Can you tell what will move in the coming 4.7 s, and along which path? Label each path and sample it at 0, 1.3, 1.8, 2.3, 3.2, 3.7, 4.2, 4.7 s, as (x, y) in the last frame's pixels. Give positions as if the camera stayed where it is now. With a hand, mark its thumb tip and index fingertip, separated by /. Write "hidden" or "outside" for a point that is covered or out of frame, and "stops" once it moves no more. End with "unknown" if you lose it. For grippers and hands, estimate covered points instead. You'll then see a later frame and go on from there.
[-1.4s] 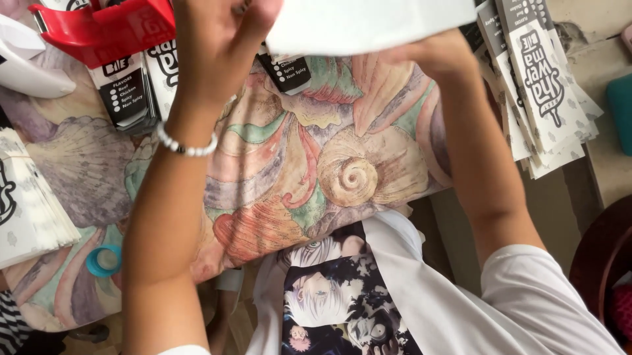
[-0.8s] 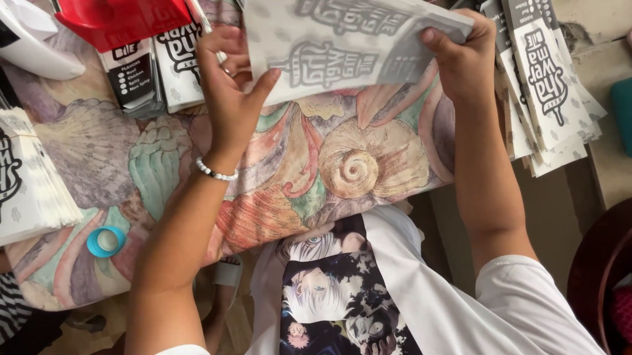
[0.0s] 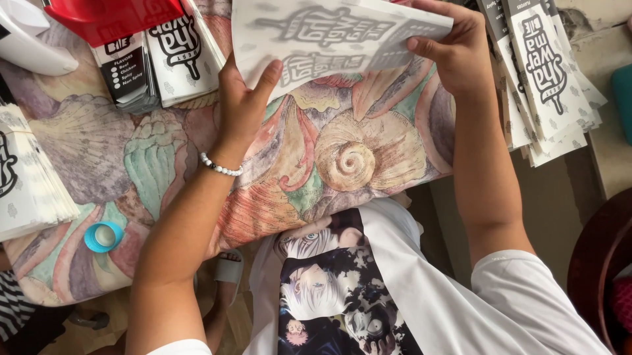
printed shawarma paper wrapper: (336, 41) (332, 39) (321, 42) (332, 49) (348, 142) stops
left hand: (277, 62)/(273, 46) (281, 66)/(286, 57) (279, 70)/(289, 62) (276, 71)/(289, 61) (296, 99)/(301, 88) (290, 96)/(290, 90) (286, 96)/(290, 90) (284, 99)/(290, 96)
right hand: (408, 45)/(415, 8) (395, 24)/outside unknown

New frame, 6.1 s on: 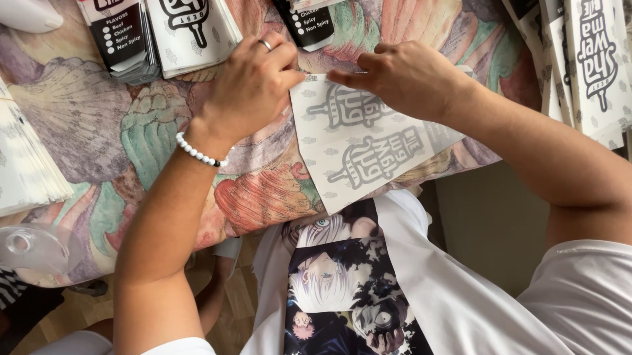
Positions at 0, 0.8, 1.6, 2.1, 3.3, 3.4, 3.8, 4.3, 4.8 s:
printed shawarma paper wrapper: (370, 131) (379, 130) (379, 129) (380, 132) (381, 134) (379, 133) (384, 129) (374, 131) (374, 134)
left hand: (291, 78)/(299, 74) (320, 104)/(332, 70) (322, 102)/(334, 73) (321, 102)/(355, 76) (331, 100)/(345, 73) (323, 92)/(338, 78) (310, 89)/(350, 70) (309, 84)/(336, 76) (324, 84)/(344, 75)
right hand: (375, 78)/(330, 73) (437, 64)/(391, 65) (445, 74)/(396, 67) (440, 80)/(380, 66) (375, 106)/(365, 82) (375, 95)/(370, 75) (446, 86)/(442, 83) (414, 84)/(409, 78) (360, 94)/(355, 81)

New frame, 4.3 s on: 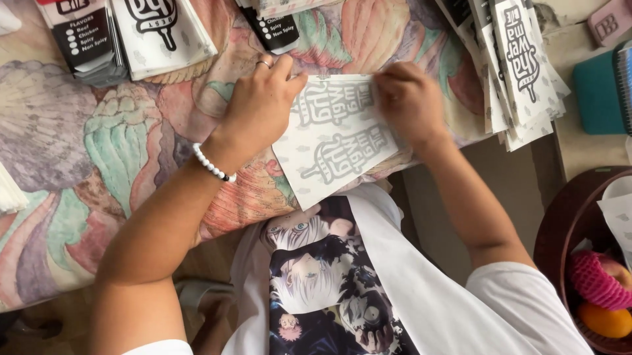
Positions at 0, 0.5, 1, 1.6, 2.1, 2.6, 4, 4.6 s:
printed shawarma paper wrapper: (341, 128) (341, 131) (348, 130) (358, 136) (365, 126) (388, 59) (360, 75) (369, 88)
left hand: (277, 85)/(302, 77) (291, 85)/(310, 77) (344, 93)/(315, 78) (354, 108)/(353, 66) (357, 97)/(352, 97) (340, 79)/(338, 73) (276, 68)/(279, 65) (298, 123)/(303, 121)
right hand: (374, 84)/(369, 79) (326, 95)/(320, 83) (416, 92)/(403, 74) (417, 81)/(416, 62) (452, 79)/(503, 21) (403, 84)/(413, 60) (334, 143)/(331, 142) (339, 139)/(339, 134)

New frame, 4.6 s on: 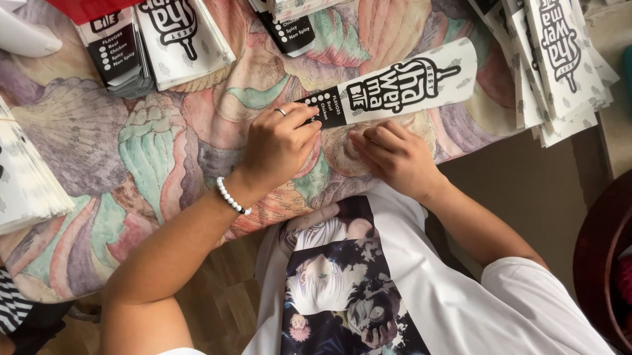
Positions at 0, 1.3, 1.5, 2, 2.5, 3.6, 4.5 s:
left hand: (314, 127)/(319, 125) (313, 127)/(313, 126) (311, 126)/(310, 126) (311, 124)/(314, 122) (301, 129)/(314, 131) (310, 123)/(314, 123) (311, 129)/(319, 121)
right hand: (355, 142)/(355, 137) (375, 119)/(375, 119) (377, 119)/(375, 118) (401, 112)/(400, 111) (357, 134)/(358, 126) (436, 105)/(421, 105) (337, 102)/(327, 88)

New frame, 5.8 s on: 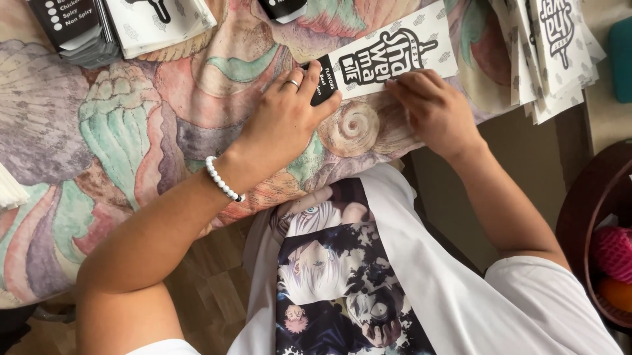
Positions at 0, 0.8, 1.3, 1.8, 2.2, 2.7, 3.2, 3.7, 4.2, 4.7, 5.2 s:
left hand: (297, 108)/(339, 94) (306, 111)/(336, 99) (305, 102)/(341, 101) (310, 98)/(335, 83) (310, 101)/(347, 97) (303, 106)/(349, 91) (294, 106)/(362, 94) (299, 107)/(357, 89) (315, 125)/(323, 94) (317, 131)/(334, 98) (343, 77)/(336, 41)
right hand: (408, 95)/(388, 83) (426, 71)/(417, 75) (429, 77)/(422, 79) (437, 86)/(428, 82) (424, 90)/(422, 82) (356, 69)/(339, 40) (444, 38)/(437, 6) (434, 99)/(421, 84) (458, 77)/(438, 78) (404, 49)/(369, 31) (450, 31)/(423, 12)

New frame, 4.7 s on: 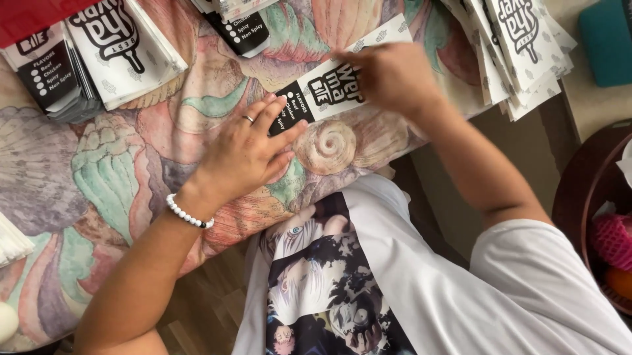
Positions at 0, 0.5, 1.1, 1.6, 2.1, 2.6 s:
printed shawarma paper wrapper: (341, 81) (350, 76) (358, 80) (369, 52) (427, 47) outside
left hand: (292, 154)/(305, 122) (313, 99)/(303, 67) (326, 70)/(310, 81) (327, 49)/(324, 79) (330, 14)/(317, 26) outside
right hand: (369, 65)/(334, 53) (413, 43)/(384, 28) (361, 80)/(361, 70) (362, 92)/(374, 43) (464, 17)/(447, 41) outside

